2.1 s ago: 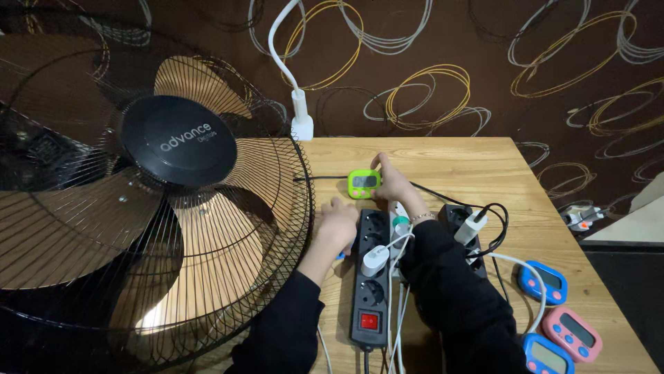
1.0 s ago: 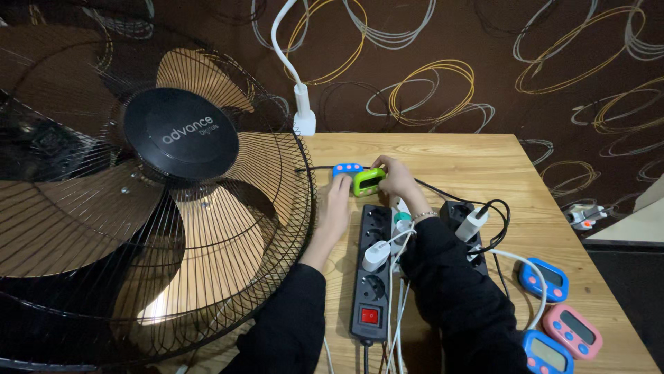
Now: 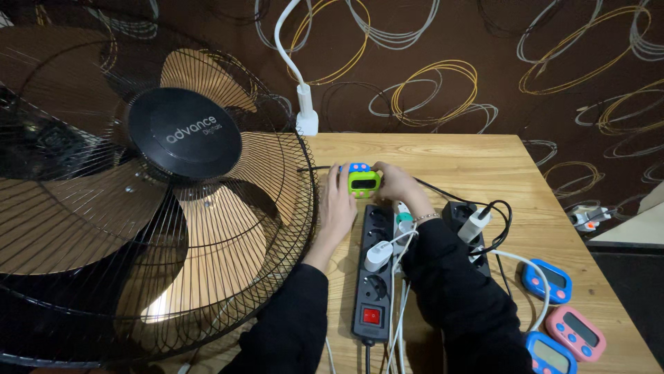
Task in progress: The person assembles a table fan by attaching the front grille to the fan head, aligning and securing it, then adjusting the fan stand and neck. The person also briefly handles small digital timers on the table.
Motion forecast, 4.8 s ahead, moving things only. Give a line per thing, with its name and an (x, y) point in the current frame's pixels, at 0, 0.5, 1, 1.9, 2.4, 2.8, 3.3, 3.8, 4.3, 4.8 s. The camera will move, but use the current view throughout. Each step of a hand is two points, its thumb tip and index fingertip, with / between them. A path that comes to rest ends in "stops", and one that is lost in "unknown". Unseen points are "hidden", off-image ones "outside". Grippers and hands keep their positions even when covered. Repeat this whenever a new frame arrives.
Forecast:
left hand: (351, 195)/(347, 164) (351, 192)/(352, 163) (298, 278)/(281, 231) outside outside outside outside outside outside outside
right hand: (377, 198)/(373, 171) (386, 177)/(372, 158) (290, 255)/(280, 241) outside outside outside outside outside outside outside

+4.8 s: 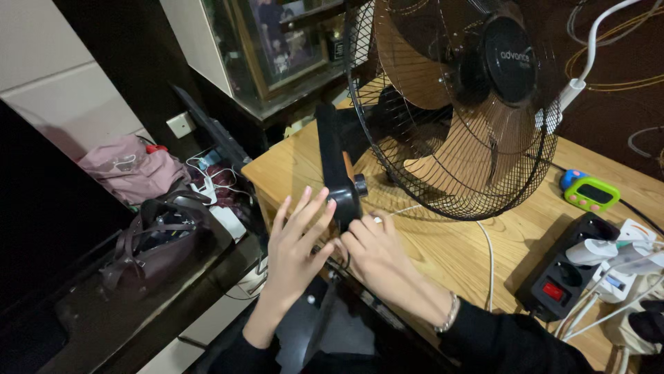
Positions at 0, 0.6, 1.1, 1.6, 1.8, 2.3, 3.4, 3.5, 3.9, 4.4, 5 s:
black table fan with copper blades: (443, 104) (443, 104) (448, 97) (456, 82) (456, 82) (448, 84) stops
black cord with white earbuds: (337, 270) (342, 284) (328, 248) (337, 242) (336, 240) (333, 246) (318, 244) (318, 244) (320, 244) (322, 247) (324, 248)
left hand: (334, 241)/(333, 201) (337, 236)/(333, 198) (327, 217)/(330, 168) (341, 195)/(348, 151) (344, 194)/(352, 151) (339, 195)/(346, 160) (352, 192)/(341, 161) (351, 192)/(341, 161) (351, 190)/(340, 160) (348, 187)/(342, 161) (348, 190)/(328, 162)
right hand: (341, 250)/(345, 245) (339, 245)/(348, 247) (332, 218)/(338, 217) (344, 199)/(351, 198) (350, 203)/(352, 199) (351, 206)/(353, 200) (348, 213)/(356, 213) stops

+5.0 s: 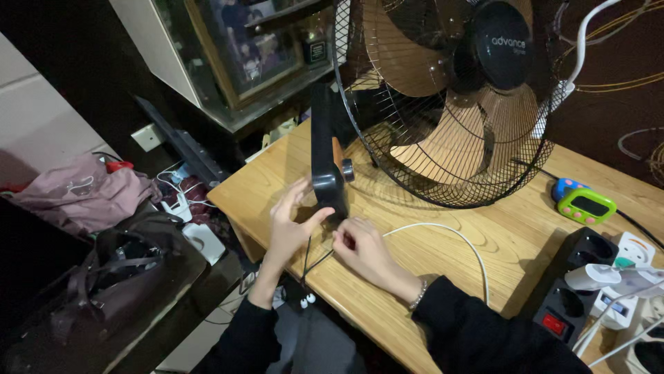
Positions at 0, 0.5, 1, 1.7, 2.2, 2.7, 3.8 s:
black cord with white earbuds: (310, 266) (310, 264) (314, 261) (311, 264) (312, 263) (321, 260) (327, 259)
left hand: (332, 210)/(309, 181) (315, 212)/(312, 207) (328, 221)/(318, 219) (334, 216)/(327, 201) (334, 213)/(330, 196) (330, 223)/(343, 205) (319, 222)/(332, 191)
right hand: (335, 236)/(344, 238) (335, 234)/(338, 224) (335, 239)/(338, 231) (335, 243)/(334, 240) (333, 242)/(333, 237) (342, 236)/(348, 236) (344, 210)/(343, 210)

